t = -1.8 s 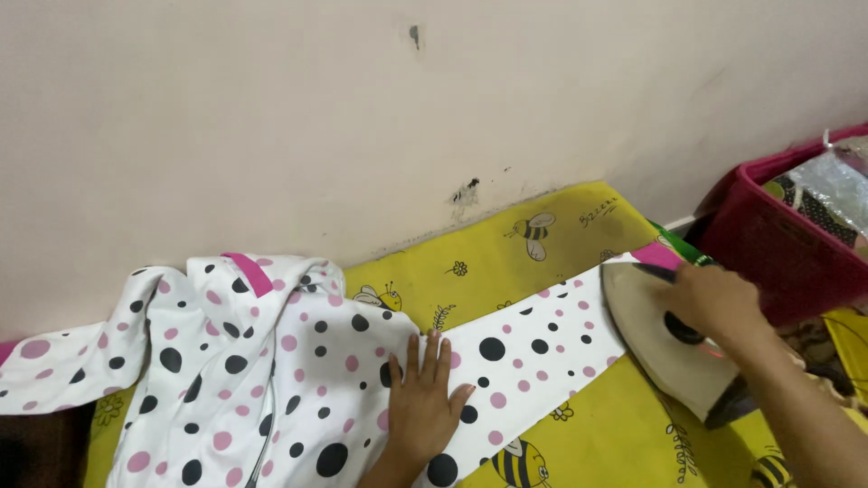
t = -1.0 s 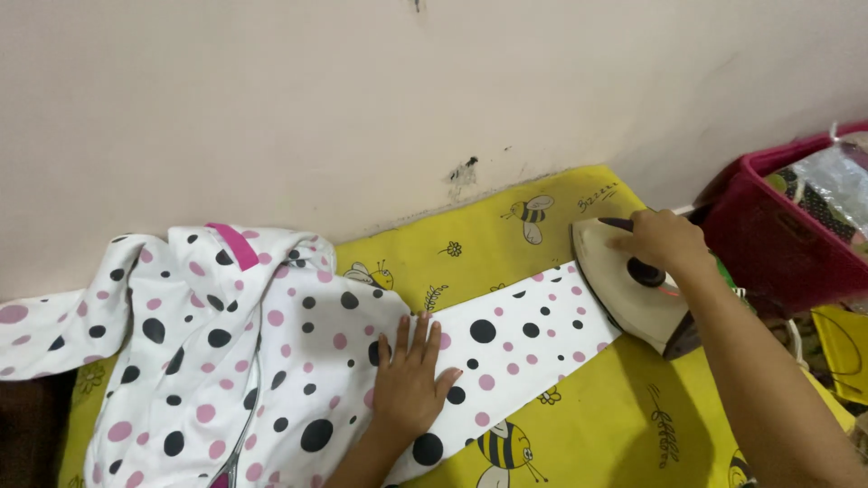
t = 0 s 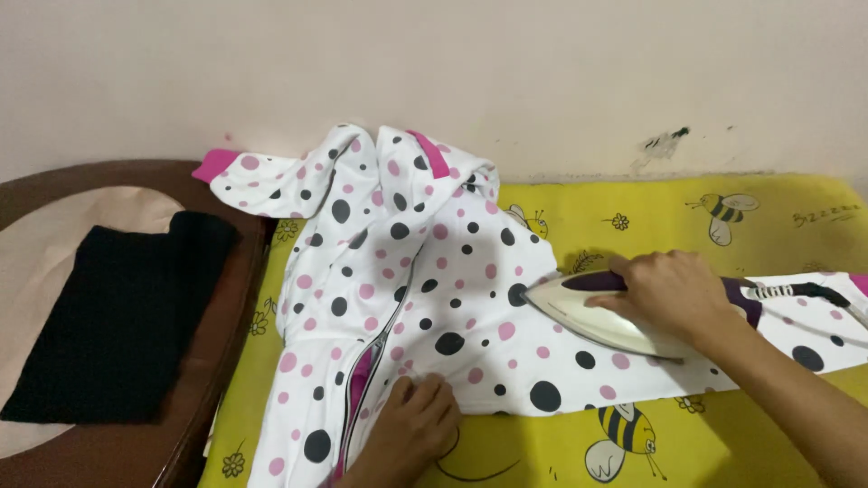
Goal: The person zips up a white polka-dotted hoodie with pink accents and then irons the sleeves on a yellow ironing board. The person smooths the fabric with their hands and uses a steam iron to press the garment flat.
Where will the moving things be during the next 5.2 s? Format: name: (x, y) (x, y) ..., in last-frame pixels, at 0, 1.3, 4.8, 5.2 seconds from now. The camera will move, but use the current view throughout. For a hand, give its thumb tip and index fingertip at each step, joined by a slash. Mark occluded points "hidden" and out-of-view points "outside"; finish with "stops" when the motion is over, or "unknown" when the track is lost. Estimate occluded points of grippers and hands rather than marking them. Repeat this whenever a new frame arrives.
cream and purple steam iron: (635, 312) (676, 331) (806, 188) (806, 188)
white polka-dot hoodie with pink cuffs: (420, 301) (433, 287) (421, 348) (427, 312)
left hand: (447, 404)/(448, 404) (429, 389)/(433, 400) (309, 197)/(304, 199) (552, 290)/(536, 249)
right hand: (589, 312)/(620, 282) (630, 310)/(672, 301) outside outside

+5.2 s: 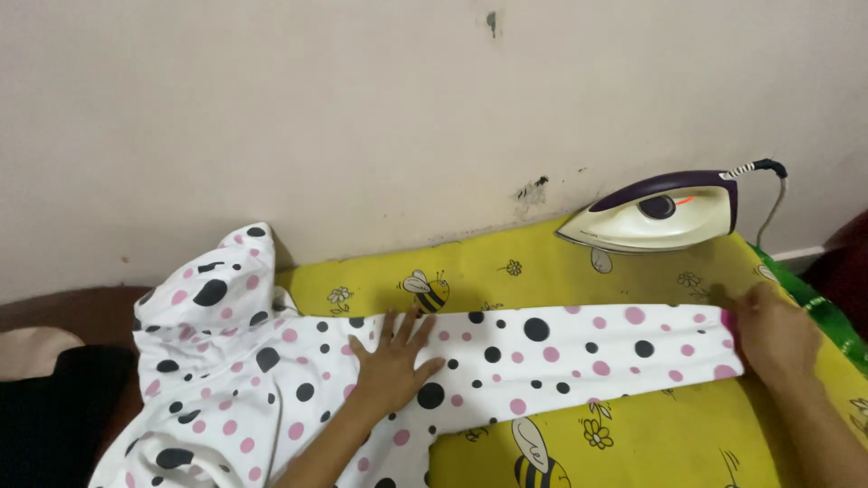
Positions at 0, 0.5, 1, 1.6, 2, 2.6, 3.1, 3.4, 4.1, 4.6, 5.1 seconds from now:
cream and purple steam iron: (656, 213) (656, 213) (655, 220) (654, 388) (419, 323) (519, 456) (418, 345) (484, 439) (454, 417) (417, 359) (594, 430)
white polka-dot hoodie with pink cuffs: (309, 404) (315, 396) (315, 396) (301, 425) (295, 420) (301, 402) (300, 401) (300, 407) (291, 425) (286, 416) (287, 405)
left hand: (445, 353)/(432, 314) (430, 323)/(413, 292) (400, 306)/(383, 311) (390, 314)/(365, 326) (366, 322)/(365, 303) (367, 322)/(367, 313) (360, 319)/(368, 304) (357, 315)/(362, 304) (353, 317)/(361, 295) (347, 314)/(356, 298) (392, 310)/(370, 322)
right hand: (730, 296)/(745, 309) (469, 407)/(461, 350) (678, 223)/(678, 199) (654, 368)/(622, 311) (405, 302)/(379, 274) (503, 434)/(478, 390) (401, 312)/(386, 289) (464, 407)/(441, 365) (434, 373)/(406, 337) (390, 322)/(380, 297) (581, 392)/(572, 340)

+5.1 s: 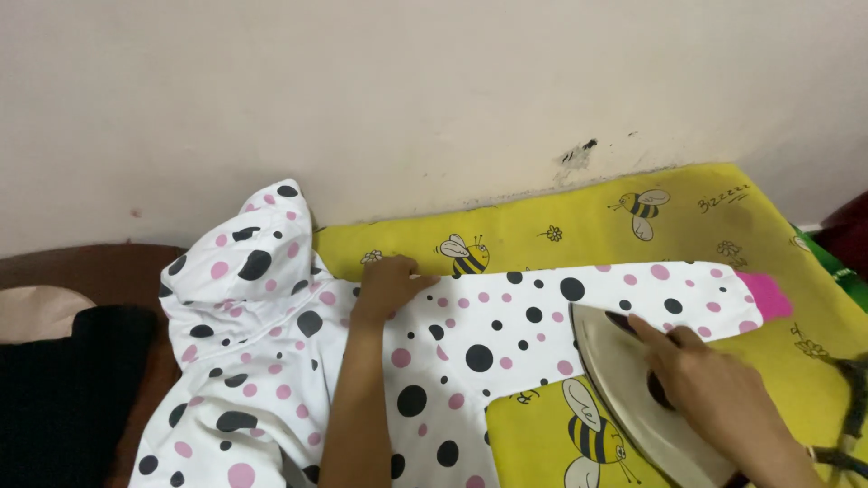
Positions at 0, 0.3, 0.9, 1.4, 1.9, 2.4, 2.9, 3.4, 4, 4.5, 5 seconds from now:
cream and purple steam iron: (654, 396) (578, 290) (519, 296) (747, 339) (773, 343) (778, 397) (739, 380) (729, 321) (617, 265) (803, 408) (795, 309)
white polka-dot hoodie with pink cuffs: (355, 373) (355, 379) (353, 377) (354, 371) (357, 368) (357, 362) (352, 362) (353, 363) (353, 369) (348, 363) (343, 356)
left hand: (438, 276)/(412, 288) (426, 285)/(411, 294) (421, 283)/(406, 293) (425, 280)/(408, 299) (421, 280)/(401, 297) (421, 278)/(394, 288) (413, 283)/(400, 297) (413, 281)/(402, 295) (418, 275)/(394, 288) (404, 280)/(379, 294) (394, 283)/(361, 292)
right hand: (650, 359)/(637, 308) (571, 254)/(555, 230) (512, 265)/(491, 242) (768, 287)/(747, 255) (803, 297)/(760, 255) (777, 344)/(769, 299) (732, 323)/(731, 292) (724, 271)/(722, 243) (592, 234)/(604, 228) (783, 357)/(776, 326) (782, 262)/(798, 250)

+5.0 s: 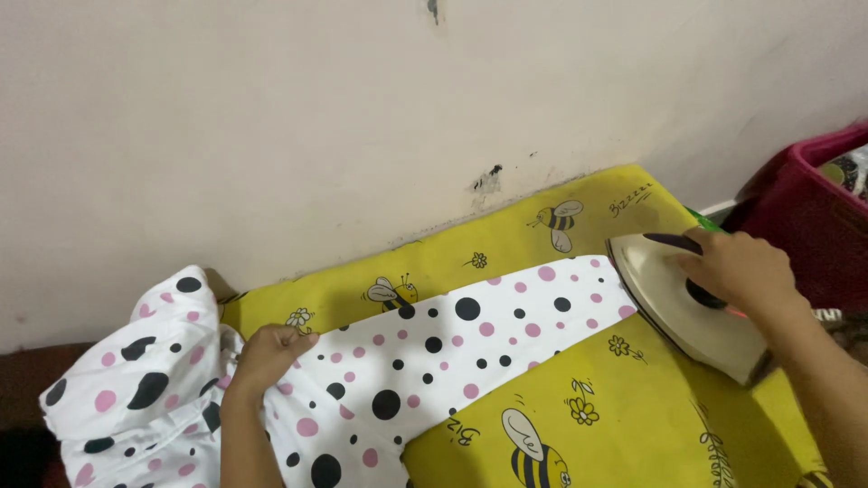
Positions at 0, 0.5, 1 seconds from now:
cream and purple steam iron: (694, 298) (641, 233) (633, 209)
white polka-dot hoodie with pink cuffs: (269, 427) (268, 438) (289, 456)
left hand: (318, 336)/(281, 353) (325, 338)/(292, 356) (244, 415)/(250, 356)
right hand: (675, 256)/(689, 241) (625, 209)/(626, 182) (492, 457)/(507, 451)

